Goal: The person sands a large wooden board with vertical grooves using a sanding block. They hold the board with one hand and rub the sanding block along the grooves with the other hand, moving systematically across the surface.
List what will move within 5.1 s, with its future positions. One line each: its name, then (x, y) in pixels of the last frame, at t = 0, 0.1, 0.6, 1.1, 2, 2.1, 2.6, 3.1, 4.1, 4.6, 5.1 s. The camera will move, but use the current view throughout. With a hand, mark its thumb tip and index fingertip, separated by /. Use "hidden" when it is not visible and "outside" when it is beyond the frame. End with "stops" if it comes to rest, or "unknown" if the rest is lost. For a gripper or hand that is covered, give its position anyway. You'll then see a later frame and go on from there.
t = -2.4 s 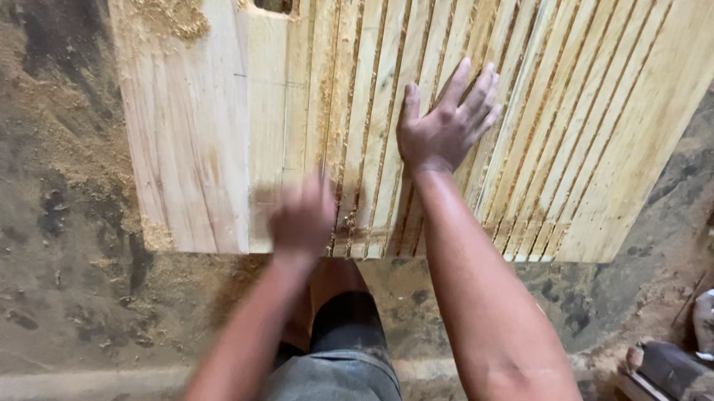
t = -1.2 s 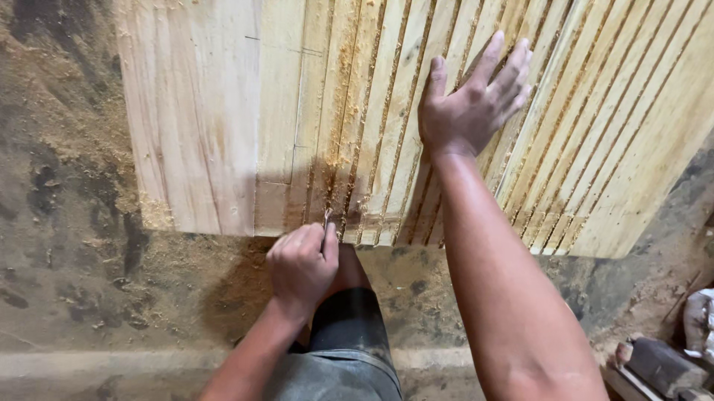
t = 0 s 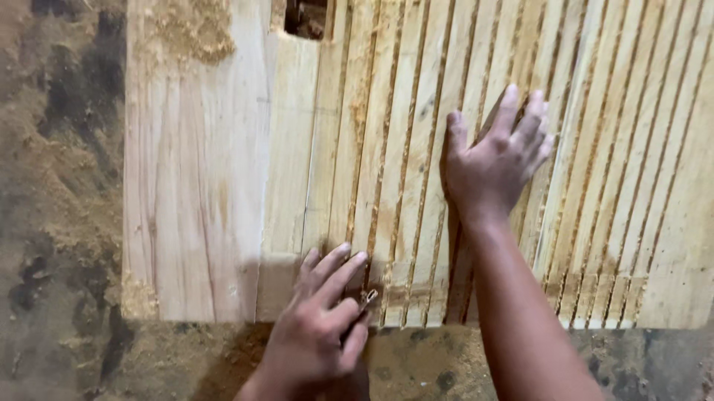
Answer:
folded reddish-brown sandpaper block: (361, 309) (361, 285) (358, 277) (355, 270) (359, 327) (367, 314) (355, 322) (355, 328) (354, 299) (346, 332) (348, 306)
left hand: (362, 320)/(351, 323) (362, 297)/(354, 293) (357, 262)/(363, 254) (352, 283)/(361, 270) (286, 125)/(239, 65) (282, 129)/(236, 65) (282, 145)/(236, 86) (284, 141)/(236, 89) (286, 143)/(241, 96) (287, 140)/(242, 94) (284, 139)/(237, 88)
right hand: (461, 110)/(521, 89) (457, 114)/(518, 93) (444, 118)/(496, 90) (473, 141)/(494, 122) (363, 336)/(368, 331) (363, 338)/(370, 329) (351, 334)/(364, 308) (355, 330)/(365, 305) (351, 319)/(359, 298) (348, 321)/(357, 297) (349, 296)/(358, 279)

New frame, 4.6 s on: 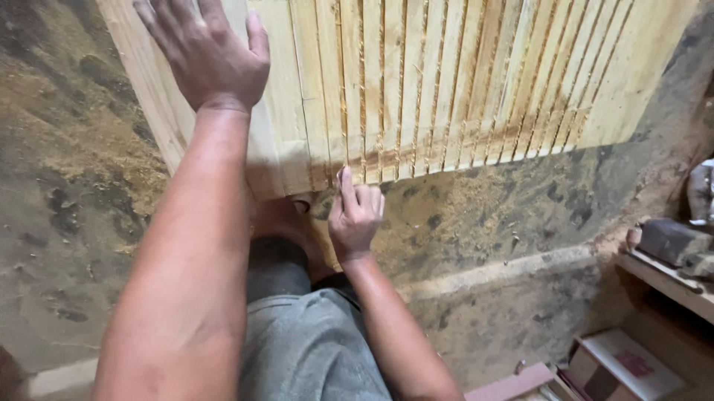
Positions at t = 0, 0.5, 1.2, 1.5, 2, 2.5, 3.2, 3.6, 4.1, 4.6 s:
folded reddish-brown sandpaper block: (340, 183) (339, 162) (342, 129) (345, 127) (347, 122) (347, 113) (349, 106) (347, 92) (346, 91) (343, 131)
left hand: (252, 12)/outside (250, 12)/outside (242, 17)/outside (244, 15)/outside (241, 14)/outside (242, 18)/outside (241, 16)/outside (238, 13)/outside (237, 15)/outside (243, 14)/outside
right hand: (340, 175)/(344, 155) (339, 155)/(344, 140) (336, 131)/(339, 115) (339, 131)/(344, 118) (348, 128)/(344, 130) (346, 112)/(340, 108) (349, 114)/(345, 117) (347, 100)/(344, 103) (345, 94)/(341, 90) (343, 135)/(339, 136)

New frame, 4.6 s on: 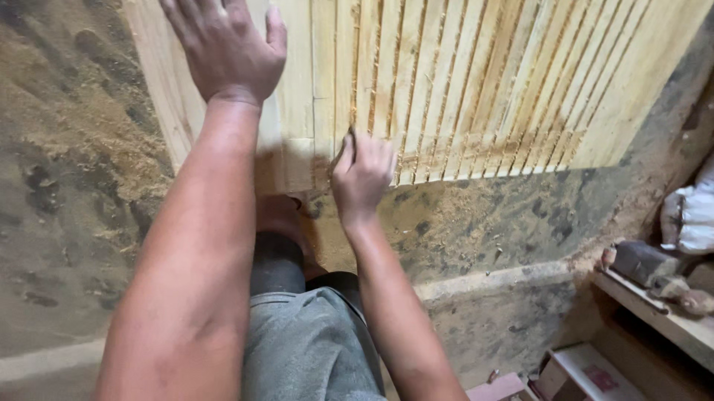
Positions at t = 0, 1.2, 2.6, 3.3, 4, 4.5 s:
folded reddish-brown sandpaper block: (351, 141) (345, 114) (346, 63) (350, 22) (344, 60) (350, 49)
left hand: (264, 24)/outside (256, 21)/outside (256, 15)/outside (265, 11)/outside stops
right hand: (351, 146)/(347, 146) (346, 115)/(341, 124) (345, 58)/(340, 65) (351, 18)/(343, 37) (343, 58)/(340, 67) (346, 38)/(347, 39)

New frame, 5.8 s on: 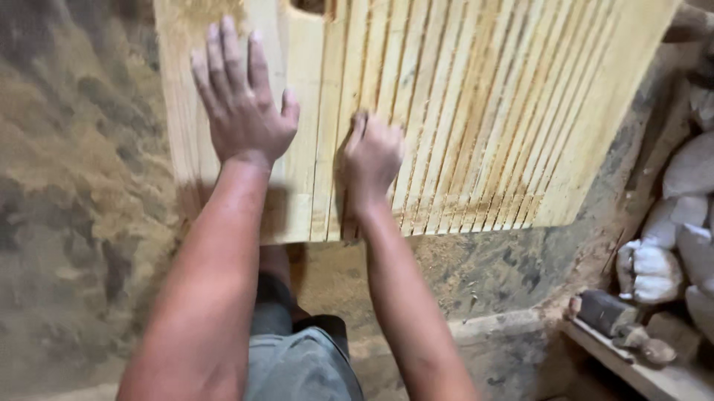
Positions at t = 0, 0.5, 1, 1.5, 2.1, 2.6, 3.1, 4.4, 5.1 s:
folded reddish-brown sandpaper block: (361, 124) (362, 101) (363, 82) (356, 154) (348, 213) (353, 203) (359, 166) (355, 180) (351, 193)
left hand: (288, 90)/(249, 37) (288, 89)/(249, 35) (283, 86)/(244, 33) (288, 93)/(251, 40) (284, 90)/(246, 40) (282, 92)/(247, 43) (283, 97)/(249, 52) (282, 94)/(246, 46) (287, 96)/(252, 52)
right hand: (361, 118)/(356, 123) (363, 89)/(358, 92) (364, 79)/(355, 93) (355, 152)/(353, 152) (347, 198)/(347, 204) (352, 185)/(348, 189) (357, 173)/(352, 178) (352, 171)/(346, 183) (348, 189)/(346, 194)

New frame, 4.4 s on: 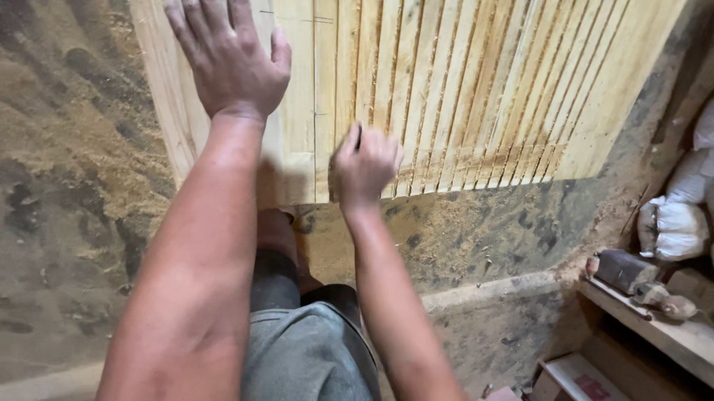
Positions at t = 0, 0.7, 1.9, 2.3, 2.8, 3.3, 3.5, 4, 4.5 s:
folded reddish-brown sandpaper block: (358, 136) (354, 150) (351, 147) (348, 207) (466, 108) (455, 111) (458, 105) stops
left hand: (270, 38)/outside (275, 40)/outside (271, 36)/outside (272, 33)/outside (274, 38)/outside (274, 44)/outside (316, 97)/(321, 58) (341, 182)/(340, 154) (351, 154)/(344, 122)
right hand: (353, 126)/(348, 139) (351, 146)/(349, 152) (348, 134)/(347, 149) (345, 202)/(347, 207) (448, 105)/(491, 94) (436, 110)/(481, 94) stops

